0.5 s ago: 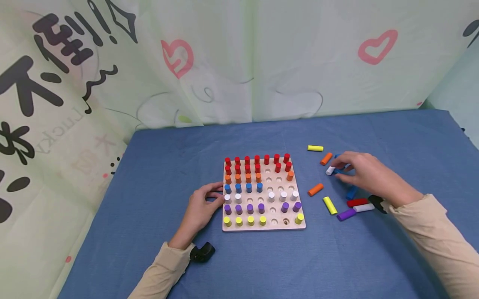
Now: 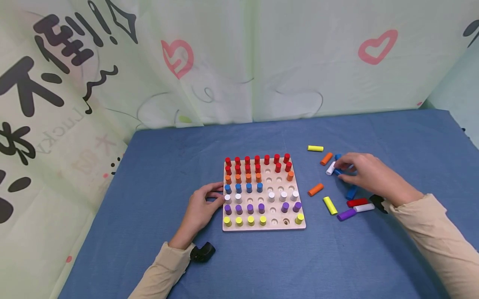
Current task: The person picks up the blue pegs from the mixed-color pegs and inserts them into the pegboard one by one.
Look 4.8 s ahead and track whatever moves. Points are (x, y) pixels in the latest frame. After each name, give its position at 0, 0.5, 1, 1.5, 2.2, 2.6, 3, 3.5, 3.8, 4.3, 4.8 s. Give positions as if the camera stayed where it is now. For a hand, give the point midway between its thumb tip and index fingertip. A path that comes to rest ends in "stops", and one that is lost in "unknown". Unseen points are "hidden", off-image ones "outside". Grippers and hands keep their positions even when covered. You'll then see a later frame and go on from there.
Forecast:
blue peg: (338, 173) (338, 173) (337, 174) (338, 174) (335, 169) (331, 167) (324, 165) (315, 165) (308, 165) (301, 166) (293, 168)
right hand: (340, 174) (341, 173) (342, 175) (342, 175) (338, 171) (332, 169) (326, 167) (318, 167) (311, 168) (304, 169) (298, 170)

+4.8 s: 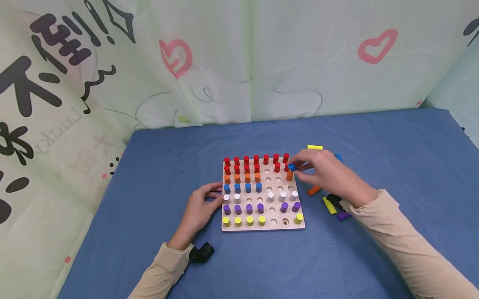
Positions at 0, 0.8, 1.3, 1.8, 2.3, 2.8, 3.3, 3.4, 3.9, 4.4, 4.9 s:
blue peg: (293, 168) (283, 171) (279, 176) (276, 179) (273, 183) (271, 184) stops
right hand: (297, 170) (288, 173) (284, 176) (280, 180) (277, 184) (275, 185) (274, 186) (274, 186) (274, 189) (274, 187) (286, 180)

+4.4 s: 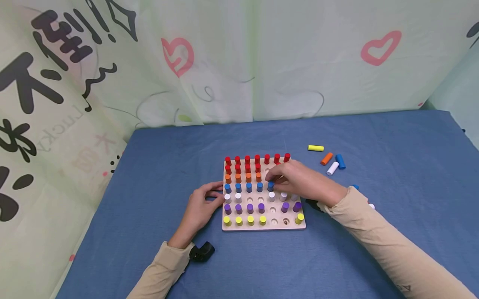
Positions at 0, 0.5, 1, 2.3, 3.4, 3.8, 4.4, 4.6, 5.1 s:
right hand: (275, 186) (287, 180) (297, 177) (325, 165) (338, 157) (339, 156) (342, 158) stops

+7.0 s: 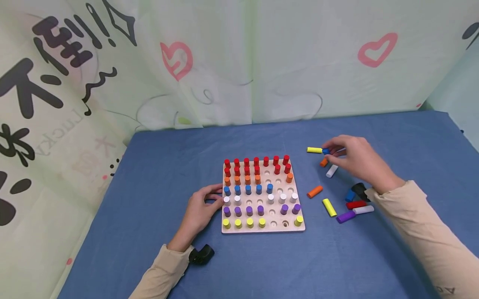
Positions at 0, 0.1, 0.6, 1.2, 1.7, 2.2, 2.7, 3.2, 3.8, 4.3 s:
blue peg: (326, 152) (324, 153) (318, 157) (310, 162) (306, 166) (301, 167) (296, 170) (291, 175) (286, 179) (284, 184)
right hand: (329, 155) (327, 155) (320, 158) (313, 164) (309, 167) (304, 170) (300, 172) (296, 176) (291, 180) (288, 184)

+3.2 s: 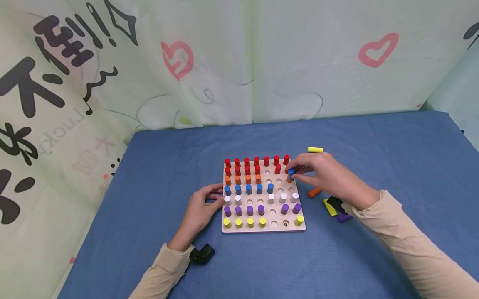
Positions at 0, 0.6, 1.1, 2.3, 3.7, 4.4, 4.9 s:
blue peg: (291, 174) (287, 179) (284, 183) (282, 186) stops
right hand: (296, 175) (291, 180) (289, 183) (285, 187) (288, 186) (296, 184) (302, 182)

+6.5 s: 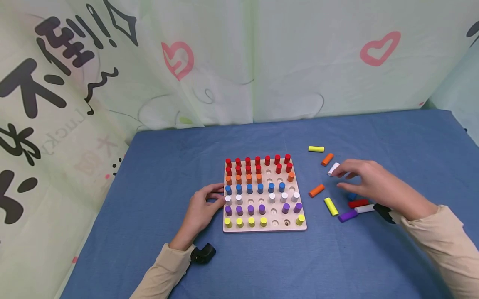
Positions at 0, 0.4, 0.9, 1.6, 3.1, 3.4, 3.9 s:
blue peg: (352, 196) (352, 196) (352, 196) (352, 193) (346, 186) (343, 183) (340, 180)
right hand: (339, 183) (346, 187) (350, 191) (354, 195) (345, 187) (345, 185) (341, 182)

